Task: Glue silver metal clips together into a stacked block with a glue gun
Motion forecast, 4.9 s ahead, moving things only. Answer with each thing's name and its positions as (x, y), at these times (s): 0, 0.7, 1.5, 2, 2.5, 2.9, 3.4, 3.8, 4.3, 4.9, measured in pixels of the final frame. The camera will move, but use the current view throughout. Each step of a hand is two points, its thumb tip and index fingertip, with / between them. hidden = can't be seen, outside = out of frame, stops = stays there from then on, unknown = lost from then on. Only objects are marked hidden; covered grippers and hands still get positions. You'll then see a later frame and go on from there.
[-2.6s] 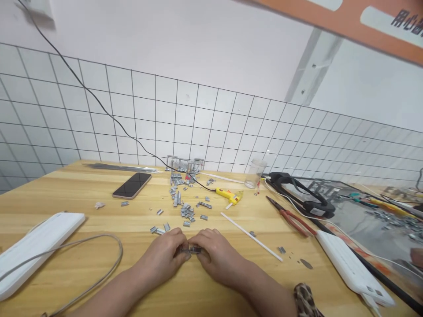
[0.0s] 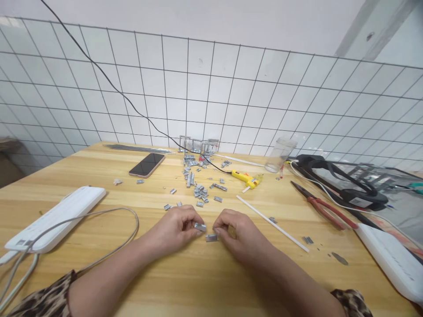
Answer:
yellow hot glue gun: (247, 180) (247, 180) (246, 176) (249, 177) (251, 174) (237, 169) (228, 166) (227, 162) (272, 166) (238, 209)
silver metal clip: (200, 227) (200, 230) (200, 230) (199, 230) (200, 234) (200, 236) (200, 236) (200, 236) (199, 237) (197, 238)
left hand: (204, 230)/(205, 231) (199, 231)/(201, 235) (197, 229)/(201, 234) (197, 232)/(201, 235) (205, 234)/(202, 233) (196, 207)/(203, 191) (216, 197)/(216, 191) (217, 196)/(217, 191) (202, 232)/(206, 227) (193, 239)/(195, 242)
right hand: (220, 229)/(217, 235) (257, 192)/(256, 199) (251, 181)/(255, 178) (252, 175)/(253, 176) (260, 170)/(259, 168) (244, 185)/(247, 158) (250, 193)/(245, 174) (241, 192)/(238, 171) (251, 182)/(250, 171) (235, 211)/(226, 201)

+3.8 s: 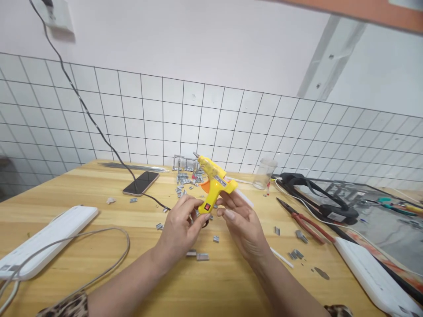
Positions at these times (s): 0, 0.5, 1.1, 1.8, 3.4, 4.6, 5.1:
yellow hot glue gun: (215, 181) (253, 186) (227, 225) (237, 201) (215, 238) (216, 236) (219, 238)
silver metal clip: (191, 254) (190, 256) (189, 258) (188, 240) (178, 222) (178, 220) (178, 218)
left hand: (207, 213)/(207, 208) (194, 250)/(198, 245) (185, 260)/(187, 263) (196, 245)/(190, 244) (181, 225)/(186, 232) (185, 225)/(191, 218) (186, 223)/(181, 217)
right hand: (225, 209)/(224, 191) (235, 200)/(235, 190) (224, 228)/(216, 218) (224, 212)/(221, 209) (212, 241)/(206, 227) (214, 238)/(207, 226) (216, 241)/(210, 227)

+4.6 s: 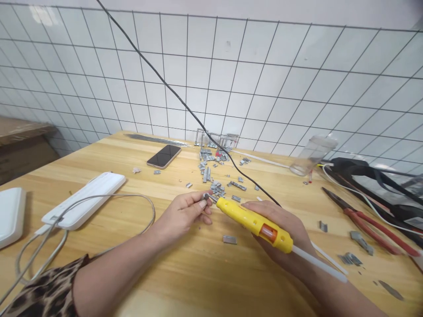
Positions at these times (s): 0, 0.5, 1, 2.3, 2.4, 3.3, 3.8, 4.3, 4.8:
yellow hot glue gun: (252, 222) (253, 224) (251, 226) (255, 219) (255, 220) (258, 231) (261, 232) (256, 232) (254, 232)
silver metal clip: (206, 197) (205, 195) (207, 198) (213, 198) (211, 200) (208, 208) (205, 205) stops
left hand: (214, 204)/(219, 196) (214, 201)/(207, 194) (216, 204)/(209, 197) (215, 203)/(216, 203) (215, 202)/(215, 203) (211, 211)/(212, 205) (206, 209)/(206, 207) (206, 210)/(207, 209) (207, 211)/(207, 212)
right hand: (249, 224)/(241, 210) (250, 227)/(243, 210) (251, 226)/(243, 211) (253, 221)/(248, 204) (253, 224)/(247, 206) (256, 233)/(245, 213) (262, 236)/(247, 212) (259, 235)/(244, 212) (258, 235)/(243, 212)

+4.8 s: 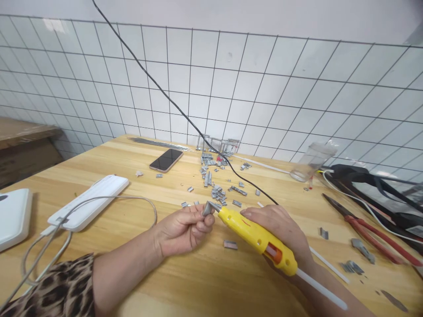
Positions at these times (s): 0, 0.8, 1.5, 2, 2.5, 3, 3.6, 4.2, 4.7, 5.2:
yellow hot glue gun: (254, 237) (254, 234) (262, 234) (266, 235) (272, 228) (269, 229) (268, 228) (271, 228) (272, 229) (350, 184)
silver metal clip: (208, 210) (208, 211) (211, 213) (211, 205) (213, 207) (213, 209) (213, 209) (213, 210) (214, 209) (213, 246)
left hand: (209, 216)/(209, 216) (210, 216)/(210, 215) (214, 212)/(213, 211) (211, 203)/(210, 202) (211, 205)/(211, 202) (212, 207)/(213, 203) (212, 207)/(212, 203) (213, 206)/(213, 203) (214, 208)/(211, 204) (221, 244)/(219, 246)
right hand: (258, 240)/(244, 217) (257, 235)/(245, 217) (258, 236)/(246, 216) (259, 235)/(254, 218) (261, 226)/(253, 219) (259, 227)/(252, 224) (259, 227)/(251, 225) (262, 227)/(255, 222) (264, 226)/(256, 221) (304, 186)/(303, 180)

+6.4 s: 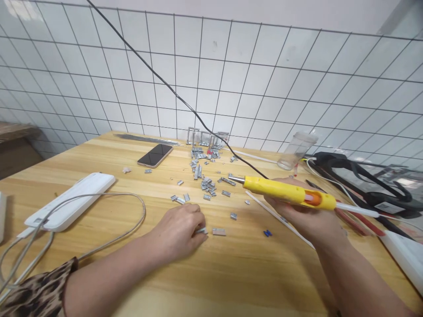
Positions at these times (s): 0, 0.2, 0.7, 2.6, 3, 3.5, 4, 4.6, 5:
yellow hot glue gun: (286, 192) (283, 192) (284, 192) (324, 174) (282, 188) (281, 187) (278, 187) (270, 190) (267, 193)
silver metal clip: (201, 231) (204, 229) (209, 230) (195, 212) (211, 242) (207, 245) stops
silver metal clip: (219, 232) (219, 232) (219, 232) (205, 213) (222, 245) stops
left hand: (201, 233)/(201, 235) (203, 230)/(206, 233) (211, 234)/(213, 233) (202, 216)/(202, 218) (212, 246)/(214, 249) (204, 209)/(210, 214) (206, 211)/(207, 223) (220, 216)/(212, 213) (209, 209)/(210, 214)
right hand: (266, 196)/(266, 195) (265, 195)/(262, 193) (265, 194)/(264, 193) (286, 174)/(292, 164) (264, 188)/(262, 178) (264, 189)/(262, 178) (264, 188)/(261, 179) (258, 193)/(256, 182) (256, 194)/(253, 185)

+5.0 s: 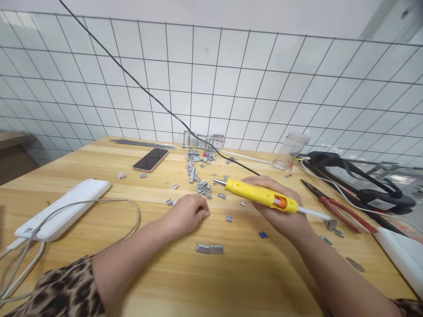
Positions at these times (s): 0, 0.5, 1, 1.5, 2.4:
silver metal clip: (203, 249) (203, 249) (205, 250) (209, 245) (202, 233)
silver metal clip: (217, 249) (217, 249) (217, 249) (220, 251) (211, 236)
left hand: (205, 212)/(205, 217) (180, 226)/(182, 229) (205, 243)/(200, 236) (210, 250)/(214, 244) (205, 236)/(204, 239)

